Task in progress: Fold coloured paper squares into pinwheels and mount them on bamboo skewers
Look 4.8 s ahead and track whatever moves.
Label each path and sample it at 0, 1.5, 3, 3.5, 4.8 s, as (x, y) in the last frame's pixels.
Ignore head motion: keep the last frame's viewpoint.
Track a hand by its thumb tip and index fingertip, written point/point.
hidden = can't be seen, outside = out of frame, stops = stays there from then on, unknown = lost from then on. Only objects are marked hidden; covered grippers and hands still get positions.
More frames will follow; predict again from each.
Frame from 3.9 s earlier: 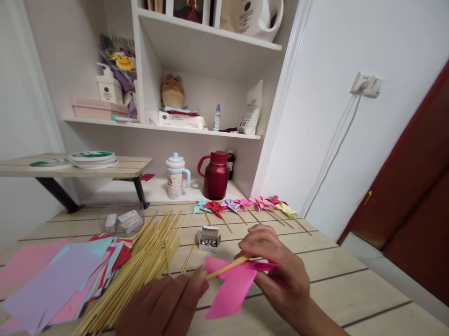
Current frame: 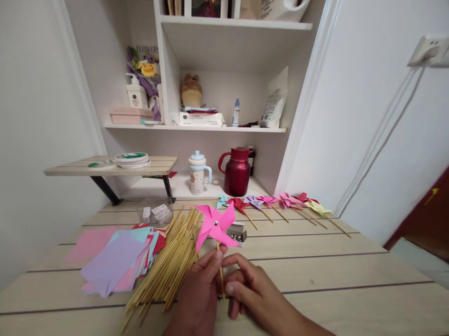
bright pink pinwheel on a bamboo skewer: (216, 225) (260, 182) (281, 199) (282, 203) (282, 203)
left hand: (228, 252)/(229, 255) (222, 253)/(227, 251) (256, 293)/(259, 311) (254, 296)/(258, 311) (203, 247)/(212, 240)
right hand: (224, 285)/(220, 273) (259, 227)/(262, 231) (303, 224)/(307, 221) (316, 212)/(315, 209) (234, 264)/(227, 266)

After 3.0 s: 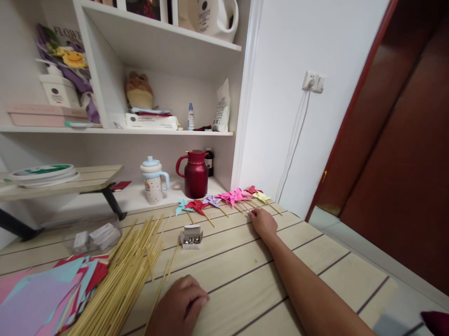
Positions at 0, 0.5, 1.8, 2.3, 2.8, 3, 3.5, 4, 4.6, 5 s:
lavender paper square: (32, 304) (32, 304) (32, 304) (32, 304) (32, 304) (26, 321) (8, 334) outside outside outside
left hand: (207, 294)/(211, 311) (206, 298)/(211, 311) (143, 268)/(156, 256) outside outside/(24, 322) outside/(26, 324) outside/(10, 328) outside/(11, 332) outside/(22, 331) outside
right hand: (250, 215)/(254, 212) (257, 203)/(257, 201) (187, 273)/(182, 276) (186, 274)/(185, 284) stops

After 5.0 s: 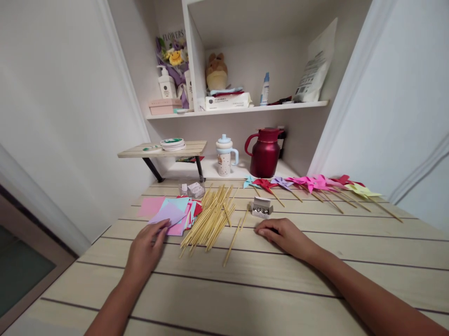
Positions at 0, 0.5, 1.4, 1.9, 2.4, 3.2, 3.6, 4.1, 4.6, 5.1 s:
lavender paper square: (167, 217) (159, 221) (282, 220) (293, 200) (277, 210) (266, 211) (263, 210) (266, 215) (268, 218) (256, 202)
left hand: (167, 231)/(169, 222) (148, 225)/(148, 218) (254, 201)/(248, 199) (253, 211)/(260, 229) (243, 203)/(253, 201) (250, 208)/(256, 202) (248, 208)/(253, 201) (254, 211)/(263, 208) (256, 212)/(269, 211) (248, 207)/(248, 196)
right hand: (259, 230)/(257, 236) (259, 230)/(257, 237) (276, 218)/(265, 205) (294, 194)/(287, 195) (280, 216)/(272, 217) (275, 221)/(269, 206) (284, 218)/(274, 210) (282, 220)/(276, 220) (280, 219)/(278, 222) (295, 203)/(290, 194)

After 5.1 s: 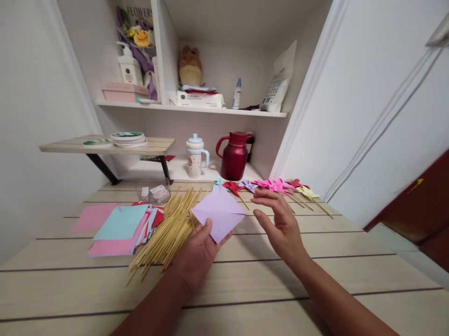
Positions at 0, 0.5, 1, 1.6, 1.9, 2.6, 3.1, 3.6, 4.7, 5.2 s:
lavender paper square: (219, 213) (214, 210) (219, 212) (217, 216) (222, 218) (217, 215) (227, 222) (220, 216) (222, 221) (234, 229)
left hand: (212, 216)/(213, 203) (210, 215)/(214, 200) (214, 218)/(220, 202) (214, 218)/(220, 204) (218, 220)/(222, 204) (213, 217)/(220, 203) (227, 226)/(236, 214) (223, 222)/(234, 212) (229, 226)/(233, 220) (238, 237)/(241, 248)
right hand: (257, 211)/(252, 202) (235, 231)/(225, 225) (238, 233)/(228, 233) (240, 232)/(233, 236) (237, 233)/(233, 235) (232, 236)/(231, 234) (237, 227)/(236, 232) (239, 224)/(238, 230) (237, 228)/(237, 228) (247, 225)/(236, 206)

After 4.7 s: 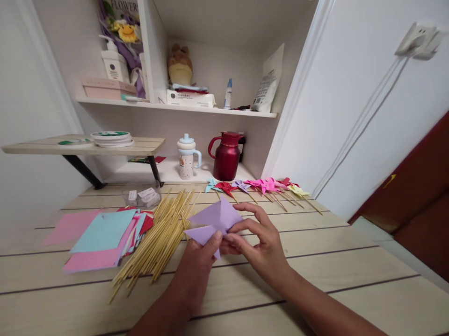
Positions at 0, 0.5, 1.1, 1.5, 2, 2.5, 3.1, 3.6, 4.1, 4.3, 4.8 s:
lavender paper square: (216, 224) (229, 232) (228, 237) (234, 212) (226, 221) (225, 223) (222, 222) (221, 220) (224, 223) stops
left hand: (224, 229)/(227, 222) (233, 240)/(237, 251) (230, 240)/(235, 263) (223, 229)/(215, 215) (221, 227)/(219, 224) (223, 228)/(223, 233) (222, 228)/(219, 243) (217, 226)/(216, 237) (221, 233)/(217, 239) (221, 233)/(217, 239) (220, 222)/(224, 226)
right hand: (232, 231)/(232, 231) (243, 227)/(231, 208) (233, 241)/(231, 237) (238, 216)/(236, 216) (234, 223)/(230, 221) (231, 225)/(227, 224) (236, 218)/(229, 214) (231, 224)/(228, 217) (231, 225)/(224, 223) stops

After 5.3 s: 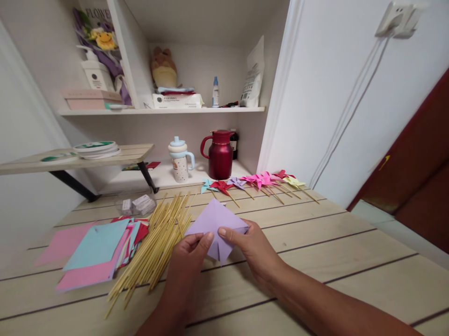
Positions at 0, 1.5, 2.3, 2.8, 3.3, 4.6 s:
lavender paper square: (217, 228) (198, 226) (202, 222) (207, 222) (208, 226) (208, 228)
left hand: (215, 232)/(215, 235) (198, 226)/(204, 230) (206, 228)/(204, 234) (212, 231)/(209, 233) (216, 233)/(212, 235) (216, 236)/(212, 240)
right hand: (220, 230)/(219, 229) (218, 245)/(207, 236) (218, 236)/(221, 242) (222, 232)/(224, 235) (222, 230)/(225, 235) (221, 235)/(228, 242)

